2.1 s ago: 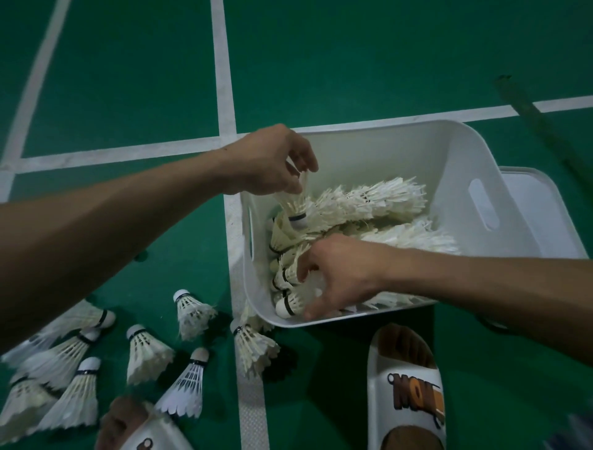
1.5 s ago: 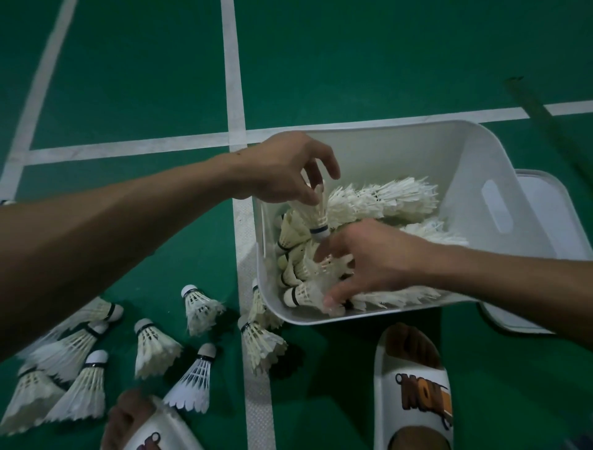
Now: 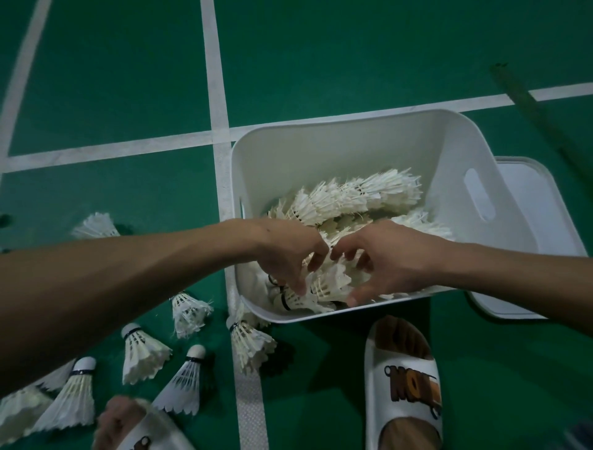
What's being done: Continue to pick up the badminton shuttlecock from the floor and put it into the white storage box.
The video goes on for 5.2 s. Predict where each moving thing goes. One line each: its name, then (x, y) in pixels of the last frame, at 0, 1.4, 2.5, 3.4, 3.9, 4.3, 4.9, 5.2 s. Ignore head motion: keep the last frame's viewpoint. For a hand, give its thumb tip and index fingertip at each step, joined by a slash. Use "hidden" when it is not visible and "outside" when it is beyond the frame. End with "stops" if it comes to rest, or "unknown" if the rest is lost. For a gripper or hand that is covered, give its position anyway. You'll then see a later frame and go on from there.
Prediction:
white plastic shuttlecock: (183, 384) (183, 384) (197, 350) (181, 348) (137, 284) (121, 160) (329, 201) (321, 209)
white feather shuttlecock: (189, 313) (189, 313) (190, 314) (163, 344) (123, 283) (103, 152) (308, 190) (298, 199)
white feather shuttlecock: (249, 343) (249, 343) (233, 342) (230, 331) (139, 305) (222, 175) (384, 241) (368, 279)
left hand: (309, 292)/(315, 270) (226, 221)/(230, 196) (182, 364)/(202, 321) (167, 332)/(199, 313) (122, 279)/(152, 258) (102, 175)/(126, 120) (314, 196)/(352, 171) (307, 205)/(343, 187)
right hand: (342, 301)/(323, 251) (178, 224)/(207, 199) (228, 371)/(211, 315) (228, 344)/(217, 329) (119, 345)/(135, 303) (215, 207)/(227, 150) (395, 256)/(390, 218) (373, 289)/(360, 244)

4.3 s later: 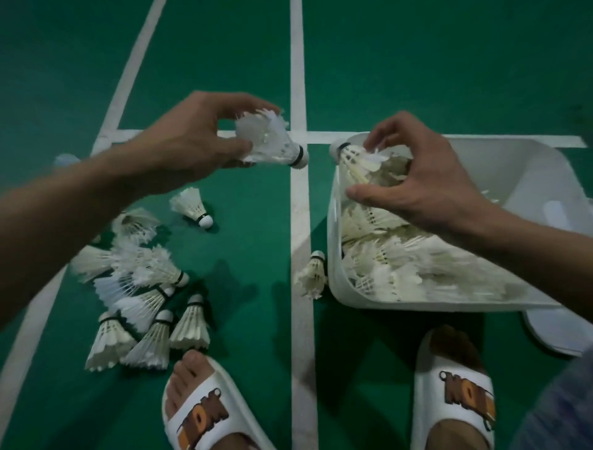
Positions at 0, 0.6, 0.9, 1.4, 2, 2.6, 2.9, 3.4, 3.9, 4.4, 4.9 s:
white plastic shuttlecock: (273, 141) (441, 202) (430, 208) (420, 210) (435, 213) (490, 204) (494, 254) (448, 278) (448, 290) stops
white feather shuttlecock: (255, 133) (419, 191) (404, 198) (401, 200) (417, 202) (424, 200) (412, 204) (416, 213) (447, 222) (504, 253) (487, 279)
white feather shuttlecock: (366, 163) (453, 250) (426, 284) (415, 285) stops
left hand: (253, 151)/(284, 110) (411, 197)/(451, 181) (400, 205)/(435, 194) (398, 206)/(433, 194) (423, 222)/(447, 191) (411, 221)/(435, 171) (409, 220)/(426, 182) (421, 229)/(430, 190) (451, 238)/(464, 203) (453, 291)/(478, 254) (426, 299)/(490, 277)
right hand: (344, 190)/(364, 145) (479, 263)/(475, 229) (450, 291)/(436, 250) (430, 297)/(423, 261) (443, 250)/(449, 188) (470, 220)/(477, 160) (495, 269)/(481, 238) (446, 301)/(440, 260) (489, 265)/(480, 225) (504, 272)/(491, 239) (472, 301)/(466, 275)

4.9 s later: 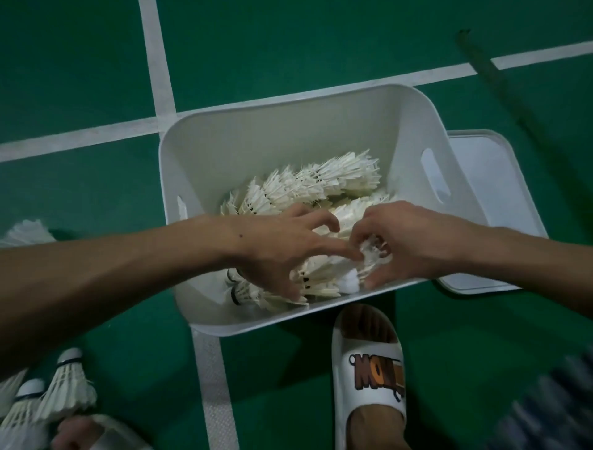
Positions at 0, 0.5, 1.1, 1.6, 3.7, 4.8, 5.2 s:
white feather shuttlecock: (372, 255) (365, 265) (361, 264) (361, 264) hidden hidden hidden
white feather shuttlecock: hidden hidden hidden (170, 314) (85, 266) (404, 210) (411, 238)
white feather shuttlecock: (28, 235) (28, 235) (28, 235) (28, 235) (29, 265) (334, 204) (337, 232)
white feather shuttlecock: (7, 343) (7, 343) (7, 343) (7, 343) outside (302, 237) (308, 249)
left hand: (308, 298)/(370, 256) (266, 292)/(338, 258) (269, 298)/(341, 256) (188, 199)/(195, 161) (47, 307)/(60, 237) (314, 249)/(354, 189) (309, 268)/(350, 222)
right hand: (357, 287)/(351, 256) (360, 282)/(341, 254) (361, 277)/(341, 237) (223, 205)/(214, 159) (137, 299)/(119, 265) (398, 234)/(385, 206) (397, 255)/(386, 221)

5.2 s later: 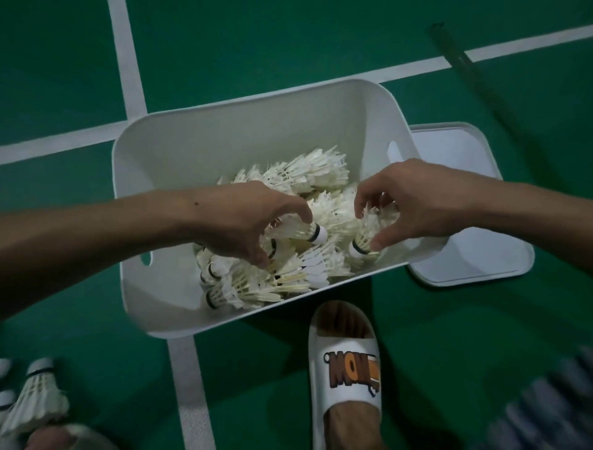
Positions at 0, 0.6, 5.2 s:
white feather shuttlecock: (372, 232) (357, 249) hidden
white feather shuttlecock: (266, 247) (266, 245) (194, 276)
left hand: (275, 267)/(316, 219) (277, 264)/(312, 216) (210, 284)/(238, 271)
right hand: (361, 250)/(351, 216) (356, 271)/(353, 233) (357, 229)/(356, 205)

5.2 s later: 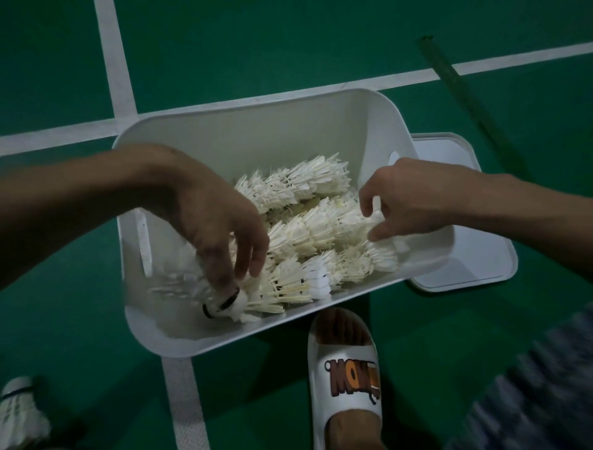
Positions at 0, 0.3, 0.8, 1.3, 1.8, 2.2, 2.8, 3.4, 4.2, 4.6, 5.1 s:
white feather shuttlecock: (199, 290) (242, 232) (253, 185) (215, 229) (192, 246) (180, 254) hidden hidden hidden hidden hidden
white feather shuttlecock: (20, 415) (20, 415) (20, 415) (20, 415) (20, 415) (20, 415) (20, 415) (14, 420) (21, 320) outside outside
white feather shuttlecock: hidden hidden outside outside outside outside outside outside (91, 345) (101, 336) (113, 325)
white feather shuttlecock: hidden hidden outside outside outside outside outside outside outside (40, 373) (2, 319)
left hand: (214, 298)/(242, 283) (264, 226)/(271, 231) (254, 174)/(260, 160) (204, 216)/(211, 175) (132, 221)/(138, 188) (81, 257)/(78, 208) outside outside outside (51, 382)/(56, 338) outside
right hand: (359, 239)/(357, 214) (353, 252)/(352, 232) (247, 214)/(263, 178) (223, 246)/(205, 194) (195, 273)/(180, 225) (163, 233)/(169, 202) outside outside outside outside outside

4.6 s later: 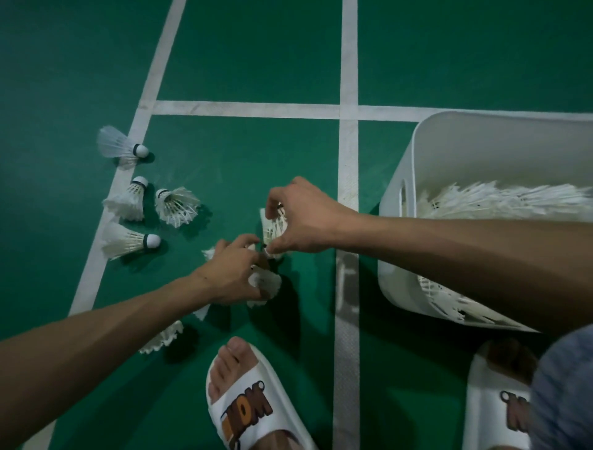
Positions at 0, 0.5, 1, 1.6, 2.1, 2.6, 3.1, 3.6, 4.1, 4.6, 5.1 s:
white feather shuttlecock: (274, 227) (348, 139) (506, 173) (473, 234) (486, 235) (489, 238) (489, 238) hidden hidden hidden hidden
white feather shuttlecock: (262, 285) (297, 237) (432, 243) (478, 225) (499, 227) (545, 205) (566, 212) (534, 218) (497, 238) stops
white feather shuttlecock: (232, 252) (278, 213) (464, 194) (531, 172) (538, 173) (557, 152) (530, 153) (516, 162) (538, 165) outside (575, 234)
left hand: (272, 295)/(269, 264) (287, 226)/(301, 190) (417, 222)/(477, 163) (467, 204)/(507, 164) (485, 204)/(528, 164) (541, 182)/(566, 134) (498, 193)/(528, 128) (525, 171)/(519, 141) (521, 182)/(539, 158) (588, 169)/(572, 124) (447, 262)/(525, 213)
right hand: (263, 250)/(265, 213) (338, 175)/(344, 96) (492, 201)/(475, 154) (468, 262)/(458, 198) (482, 268)/(468, 191) (555, 238)/(561, 110) (538, 236)/(531, 181) (511, 248)/(514, 201) (486, 269)/(485, 207) (561, 223)/(542, 171) (546, 254)/(527, 213)

